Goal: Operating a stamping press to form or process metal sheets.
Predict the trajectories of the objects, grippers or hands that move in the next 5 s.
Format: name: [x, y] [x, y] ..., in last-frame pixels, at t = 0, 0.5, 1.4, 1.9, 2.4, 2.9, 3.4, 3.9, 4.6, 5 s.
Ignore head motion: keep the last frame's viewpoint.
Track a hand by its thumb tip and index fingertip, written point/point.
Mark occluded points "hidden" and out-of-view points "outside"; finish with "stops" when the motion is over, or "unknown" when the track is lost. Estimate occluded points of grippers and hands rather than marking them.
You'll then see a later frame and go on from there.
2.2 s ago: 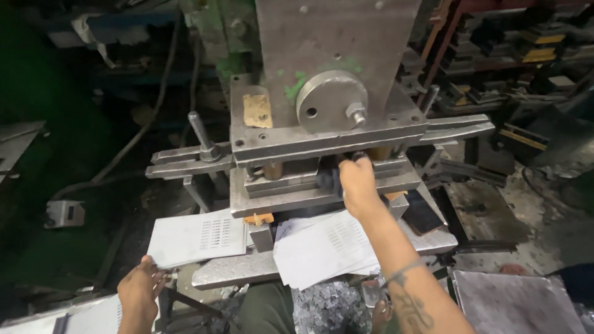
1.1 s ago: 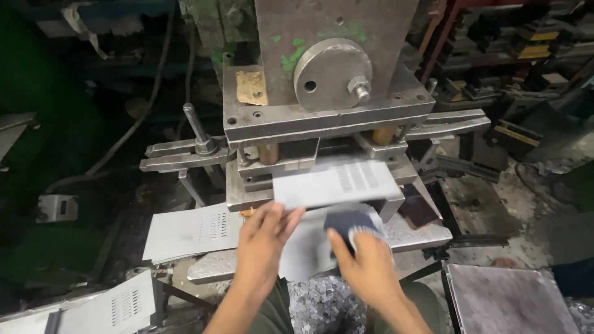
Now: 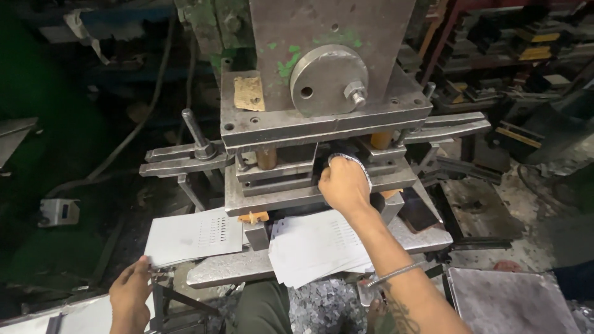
dark blue cloth glove used as a rag: [338, 161] [337, 163] [365, 265] [340, 272] [333, 159] [337, 161] [333, 167] [353, 226] [357, 238] [340, 161]
slotted metal sheet: [195, 237] [177, 254] [200, 222] [303, 221] hidden hidden hidden [322, 193] [320, 246] [320, 246]
slotted metal sheet: hidden [195, 232] [195, 232] [195, 232] [195, 232] [195, 232] [196, 233] [172, 252] [333, 191] hidden
left hand: [143, 260]/[142, 264] [126, 292]/[132, 292] [148, 270]/[158, 263] [236, 253]/[248, 246] [261, 215]/[277, 210] [138, 260]/[134, 260] [148, 254]/[152, 259] [119, 291]/[122, 289] [265, 214]/[277, 212] [234, 234]/[248, 229]
right hand: [331, 172]/[333, 175] [331, 167]/[335, 171] [356, 270]/[369, 275] [326, 286]/[331, 275] [324, 163]/[332, 170] [331, 165]/[336, 169] [331, 164]/[337, 170] [354, 220]/[344, 215] [338, 245]/[355, 261] [330, 168]/[336, 173]

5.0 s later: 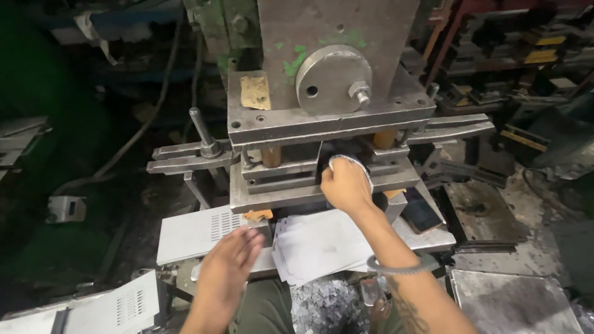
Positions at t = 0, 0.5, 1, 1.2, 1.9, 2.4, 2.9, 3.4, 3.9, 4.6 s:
dark blue cloth glove used as a rag: [340, 161] [339, 162] [342, 162] [337, 170] [335, 194] [350, 261] [349, 252] [336, 160] [337, 159] [331, 170]
slotted metal sheet: hidden hidden hidden hidden hidden [323, 214] [318, 243] stops
slotted metal sheet: [201, 233] [201, 233] [201, 233] [198, 232] [134, 265] [120, 278] [318, 200] hidden hidden hidden
left hand: [234, 233]/[248, 228] [135, 266]/[132, 266] [150, 253]/[157, 258] [148, 254]/[155, 259] [66, 292]/[80, 297] [61, 307]/[73, 306] [251, 223]/[263, 222] [227, 235]/[240, 229] [134, 266]/[139, 259] [148, 258]/[153, 260]
right hand: [329, 168]/[335, 174] [335, 168]/[338, 174] [334, 168]/[338, 177] [336, 165]/[341, 174] [335, 189]/[329, 187] [350, 255]/[341, 246] [331, 261]/[344, 265] [328, 165]/[336, 172] [332, 170]/[335, 172] [334, 161]/[335, 165]

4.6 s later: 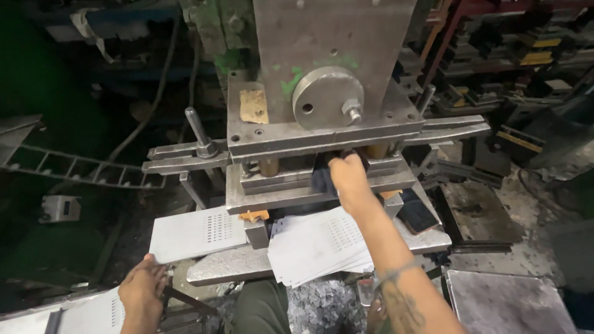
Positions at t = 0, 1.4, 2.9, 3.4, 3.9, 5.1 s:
dark blue cloth glove used as a rag: [330, 171] [336, 161] [328, 173] [359, 276] [353, 262] [336, 162]
slotted metal sheet: [198, 235] hidden hidden [335, 229] [315, 252] [315, 252]
slotted metal sheet: hidden [199, 235] [198, 234] [141, 257] [329, 204] hidden
left hand: [148, 259]/[153, 261] [260, 214]/[275, 206] [156, 248]/[156, 256] [74, 282]/[89, 287] [263, 223]/[274, 221] [157, 245]/[158, 251]
right hand: [333, 162]/[334, 165] [328, 167]/[334, 172] [337, 159]/[336, 161] [355, 273]/[350, 268] [343, 262]/[348, 269] [329, 168]/[334, 174]

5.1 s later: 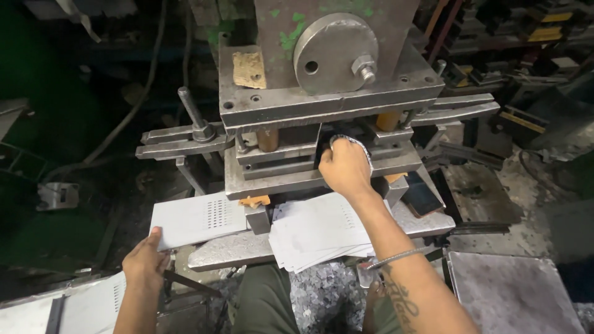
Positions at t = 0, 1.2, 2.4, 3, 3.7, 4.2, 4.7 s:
dark blue cloth glove used as a rag: [338, 145] [357, 252] [338, 143] [339, 145] [350, 177] [376, 252] [364, 271]
slotted metal sheet: hidden [330, 221] [321, 230] [321, 230] [321, 230] hidden hidden
slotted metal sheet: [199, 220] [147, 231] hidden hidden [324, 161] [329, 227] [329, 227]
slotted metal sheet: hidden [207, 216] [207, 216] [196, 218] [181, 227] [191, 232] [216, 220]
left hand: [156, 230]/[157, 236] [81, 254]/[97, 259] [151, 220]/[149, 219] [157, 229]/[161, 236] [132, 243]/[136, 250] [138, 255]/[147, 269] [146, 236]/[165, 240]
right hand: [331, 150]/[336, 157] [356, 253]/[351, 251] [335, 149]/[338, 152] [336, 152]/[339, 156] [349, 172]/[341, 172] [363, 257]/[384, 273] [355, 279]/[354, 270]

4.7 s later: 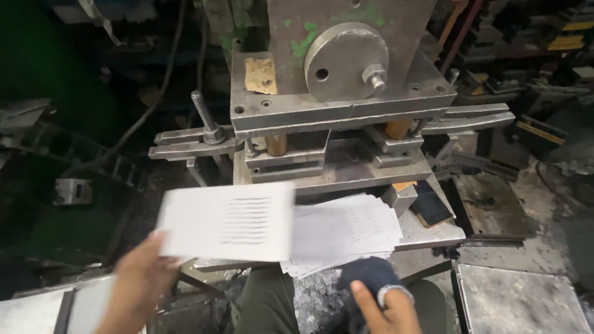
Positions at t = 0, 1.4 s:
dark blue cloth glove used as a rag: [368, 278] [350, 155]
left hand: [157, 236]/[174, 241] [167, 263]/[167, 270]
right hand: [359, 287]/[358, 278] [343, 159]/[348, 166]

